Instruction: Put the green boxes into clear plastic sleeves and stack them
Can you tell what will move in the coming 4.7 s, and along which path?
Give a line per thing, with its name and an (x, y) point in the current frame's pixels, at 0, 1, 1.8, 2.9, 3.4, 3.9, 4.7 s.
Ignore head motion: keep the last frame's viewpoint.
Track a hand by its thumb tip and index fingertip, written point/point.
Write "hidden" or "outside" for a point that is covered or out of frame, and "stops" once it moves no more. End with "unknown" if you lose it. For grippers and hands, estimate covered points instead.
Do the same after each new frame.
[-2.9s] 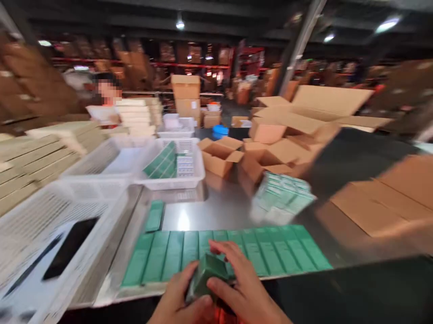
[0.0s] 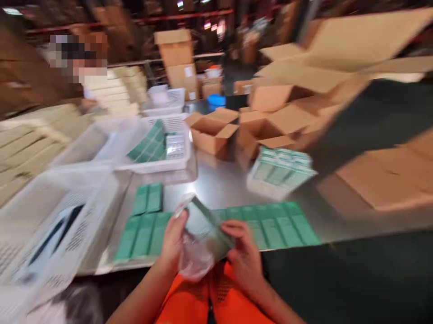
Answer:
green box: (206, 229) (193, 230) (198, 232) (194, 216) (195, 216) (188, 177) (162, 195)
crumpled clear plastic sleeves: hidden (186, 257) hidden (191, 226) (191, 233) (188, 217) (151, 298)
right hand: (224, 261)/(221, 232) (209, 215)/(206, 218) (206, 228)/(203, 235) (207, 221)/(211, 226) (203, 233)/(205, 226) (194, 168)/(200, 169) (198, 171)/(201, 162)

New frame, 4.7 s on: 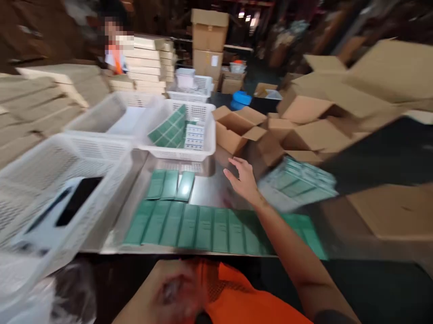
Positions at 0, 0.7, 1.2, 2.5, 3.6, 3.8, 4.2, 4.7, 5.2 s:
green box: hidden (275, 186) (232, 222) (236, 244) (221, 222) (216, 230) (209, 229) (207, 228) (208, 225)
crumpled clear plastic sleeves: (175, 290) (198, 238) (186, 205) (207, 243) (165, 213) (173, 221) (184, 242) (169, 233) (179, 243)
left hand: (192, 305)/(188, 286) (217, 232)/(214, 230) (200, 196)/(198, 199) (224, 251)/(223, 252) (202, 228)/(202, 236) (205, 246)/(200, 240) (196, 240)/(195, 227) (197, 237)/(193, 240) (193, 236)/(190, 240)
right hand: (226, 169)/(229, 160) (278, 194)/(285, 177) (237, 234)/(241, 214) (253, 246)/(249, 253) (233, 235)/(232, 232) (226, 243)/(227, 237) (210, 241)/(224, 235) (209, 244)/(218, 235) (208, 240)/(211, 210)

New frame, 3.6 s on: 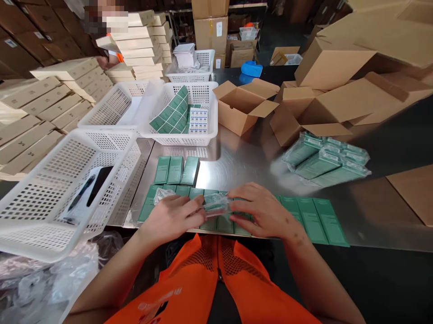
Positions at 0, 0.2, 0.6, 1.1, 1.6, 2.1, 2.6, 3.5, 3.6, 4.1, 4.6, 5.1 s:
green box: (216, 203) (211, 211) (207, 210) (206, 210) (211, 206) (205, 166) (203, 170) stops
green box: hidden hidden hidden hidden hidden hidden hidden (326, 169) (305, 173) (222, 198) (230, 207) (225, 196)
crumpled clear plastic sleeves: (163, 195) (171, 203) (183, 222) (171, 214) (180, 223) (190, 233) (150, 190) (178, 202) (183, 205) (215, 201) (223, 211) (189, 188)
left hand: (200, 209)/(200, 216) (202, 226)/(198, 220) (195, 220)/(194, 208) (197, 218)/(194, 221) (197, 217)/(195, 221) (171, 245)/(161, 258) (159, 171)/(155, 169) unknown
right hand: (232, 216)/(231, 213) (223, 224)/(226, 218) (208, 222)/(222, 216) (208, 224)/(219, 216) (208, 221)/(212, 193) (209, 152)/(213, 153) (201, 168)/(205, 156) (328, 173)/(320, 165) (315, 178)/(321, 167) (236, 213)/(241, 185) (244, 217)/(239, 220) (235, 208)/(238, 205)

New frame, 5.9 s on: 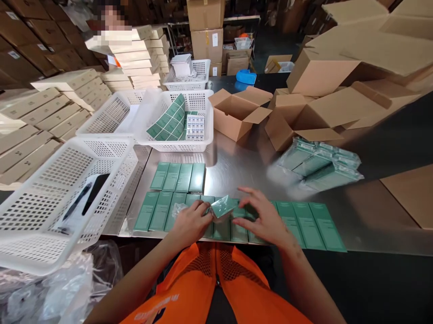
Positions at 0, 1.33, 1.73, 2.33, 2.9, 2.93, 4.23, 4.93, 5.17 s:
green box: (223, 207) (210, 178) stops
green box: hidden (307, 159) (252, 171) (213, 215) (214, 204) (213, 203) (241, 166) (223, 179) (223, 179)
crumpled clear plastic sleeves: (179, 211) (196, 268) (195, 228) (201, 220) (177, 197) (175, 198) (217, 217) (202, 257) (203, 252)
left hand: (206, 216)/(211, 216) (209, 303)/(196, 279) (208, 213)/(208, 209) (217, 224)/(221, 207) (199, 214)/(208, 218) (197, 213)/(209, 217) (204, 243)/(206, 247) (208, 256)/(194, 261) (219, 258)/(209, 258)
right hand: (230, 223)/(233, 210) (303, 163)/(303, 149) (262, 184)/(269, 168) (228, 221)/(222, 222) (224, 220)/(228, 219) (224, 219)/(229, 219) (244, 157)/(245, 160) (304, 146)/(306, 140) (303, 146)/(302, 144)

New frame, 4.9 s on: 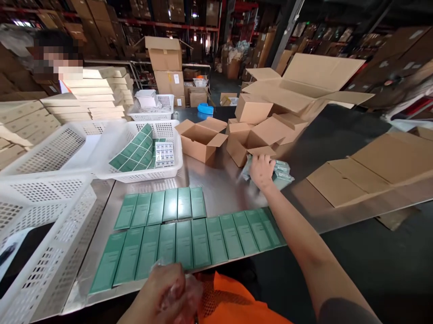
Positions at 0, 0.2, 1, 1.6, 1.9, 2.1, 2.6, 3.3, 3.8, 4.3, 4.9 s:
green box: (254, 167) (252, 169) (190, 207) (184, 231) (185, 223) (188, 221) (185, 224) (185, 228) (187, 227) (190, 225) (220, 183)
crumpled clear plastic sleeves: (181, 293) (183, 285) (190, 231) (176, 245) (178, 245) (184, 249) (186, 249) (182, 252) (172, 248) (185, 259) (208, 251)
left hand: (188, 288)/(173, 301) (200, 285)/(189, 290) (184, 218)/(180, 202) (193, 246)/(190, 218) (189, 236)/(188, 225) (191, 234)/(179, 208) (187, 236)/(185, 238) (194, 240)/(190, 220) (188, 242)/(187, 238) (190, 241)/(185, 229) (201, 256)/(198, 268)
right hand: (253, 161)/(254, 157) (252, 161)/(252, 160) (211, 206)/(210, 195) (198, 232)/(191, 229) (198, 231)/(202, 223) (193, 235)/(195, 212) (203, 230)/(197, 235) (198, 233)/(195, 213) (201, 238)/(204, 237) (195, 229)/(193, 213) (248, 169)/(235, 167)

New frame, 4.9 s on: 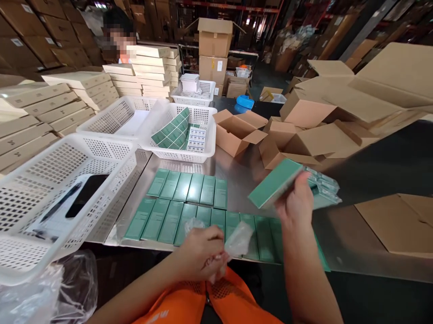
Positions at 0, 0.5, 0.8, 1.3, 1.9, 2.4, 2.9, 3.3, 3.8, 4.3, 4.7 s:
green box: (275, 183) (234, 197) (236, 195) stops
green box: hidden hidden (304, 182) (274, 186) (214, 215) (221, 215) (214, 211) (216, 213) (228, 227) (251, 192) (248, 198)
crumpled clear plastic sleeves: (230, 244) (201, 280) (205, 276) (207, 247) (203, 226) (188, 204) (193, 222) (194, 224) (204, 250) (200, 253) (198, 258)
left hand: (224, 247)/(218, 256) (209, 286)/(200, 283) (215, 280)/(203, 282) (215, 221)/(213, 226) (216, 226)/(219, 205) (206, 224)/(212, 230) (204, 216)/(204, 216) (208, 214)/(201, 219) (218, 218)/(210, 229) (204, 239)/(203, 237) (205, 246)/(189, 248)
right hand: (296, 176)/(275, 170) (232, 185)/(234, 183) (272, 174)/(282, 162) (277, 199)/(285, 195) (225, 222)/(220, 219) (225, 222)/(230, 220) (217, 228)/(225, 227) (211, 225)/(225, 226) (223, 239)/(223, 219) (252, 177)/(256, 178) (288, 184)/(299, 173)

